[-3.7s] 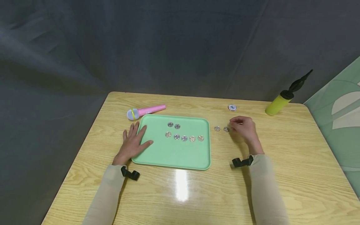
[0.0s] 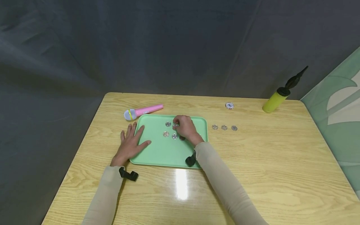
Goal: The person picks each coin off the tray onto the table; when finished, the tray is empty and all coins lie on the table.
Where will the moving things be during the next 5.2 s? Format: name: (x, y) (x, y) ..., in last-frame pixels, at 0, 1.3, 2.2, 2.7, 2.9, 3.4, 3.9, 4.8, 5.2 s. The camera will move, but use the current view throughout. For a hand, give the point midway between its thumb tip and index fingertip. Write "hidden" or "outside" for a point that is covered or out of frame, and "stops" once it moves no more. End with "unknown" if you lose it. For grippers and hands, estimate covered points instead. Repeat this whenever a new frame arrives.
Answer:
silver coin: (175, 126) (176, 126) (177, 125) (181, 125) (184, 126) (190, 126) (197, 126) (208, 125) (214, 126)
right hand: (177, 125) (177, 126) (181, 123) (185, 123) (188, 123) (194, 123) (201, 123) (213, 123) (220, 123)

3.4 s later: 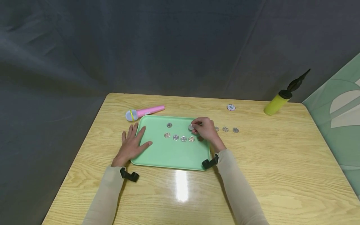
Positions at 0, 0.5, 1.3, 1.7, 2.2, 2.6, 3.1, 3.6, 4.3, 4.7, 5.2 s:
silver coin: (191, 128) (198, 127) (209, 127) (216, 127) (223, 127) (230, 127) (238, 128) (244, 130) stops
right hand: (195, 125) (203, 124) (214, 124) (221, 125) (229, 125) (236, 126) (244, 126) (250, 128) stops

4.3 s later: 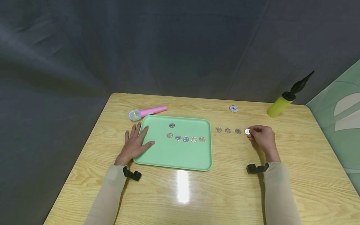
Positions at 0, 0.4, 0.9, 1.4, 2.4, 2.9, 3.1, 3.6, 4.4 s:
right hand: (254, 130) (254, 130) (254, 129) (252, 125) (224, 118) (215, 118) (210, 118) (202, 119) (190, 122)

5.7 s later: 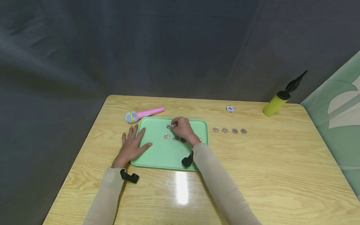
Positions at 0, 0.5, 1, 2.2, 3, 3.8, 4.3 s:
silver coin: (169, 127) (169, 126) (169, 127) (170, 127) (172, 127) (180, 126) (186, 125)
right hand: (174, 126) (171, 125) (171, 124) (172, 125) (175, 124) (185, 123) (192, 123)

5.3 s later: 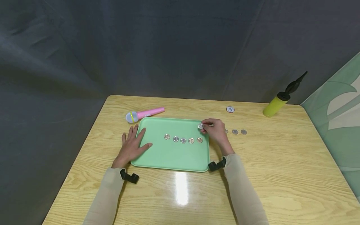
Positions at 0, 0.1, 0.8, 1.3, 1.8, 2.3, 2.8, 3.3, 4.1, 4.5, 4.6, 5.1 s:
silver coin: (200, 126) (202, 127) (213, 128) (222, 128) (231, 129) (239, 129) (248, 129) (252, 132) stops
right hand: (206, 124) (208, 124) (219, 126) (228, 126) (238, 127) (245, 127) (255, 128) (259, 130) (259, 131) (259, 131) (260, 130) (253, 124)

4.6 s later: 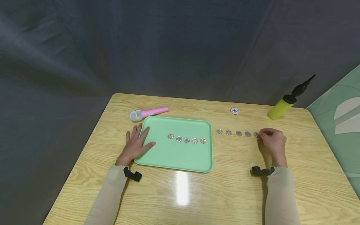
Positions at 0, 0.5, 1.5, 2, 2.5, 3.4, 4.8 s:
right hand: (264, 132) (257, 126) (224, 131) (214, 133) (209, 137) (205, 140) (205, 140)

